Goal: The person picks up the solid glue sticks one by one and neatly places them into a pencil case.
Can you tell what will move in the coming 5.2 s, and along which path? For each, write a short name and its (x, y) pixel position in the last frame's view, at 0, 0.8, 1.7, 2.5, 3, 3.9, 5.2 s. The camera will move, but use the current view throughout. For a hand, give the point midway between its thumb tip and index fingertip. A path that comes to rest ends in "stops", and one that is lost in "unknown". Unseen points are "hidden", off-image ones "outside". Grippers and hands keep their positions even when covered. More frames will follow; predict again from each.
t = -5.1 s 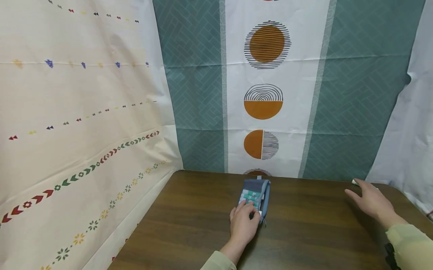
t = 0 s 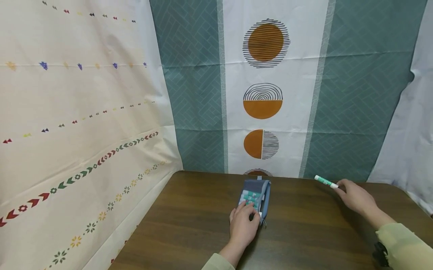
green and white glue stick: (326, 182) (304, 186) (282, 192) (270, 193) (267, 193) hidden hidden
right hand: (336, 188) (313, 192) (290, 197) (276, 196) (270, 195) (264, 194) (266, 195)

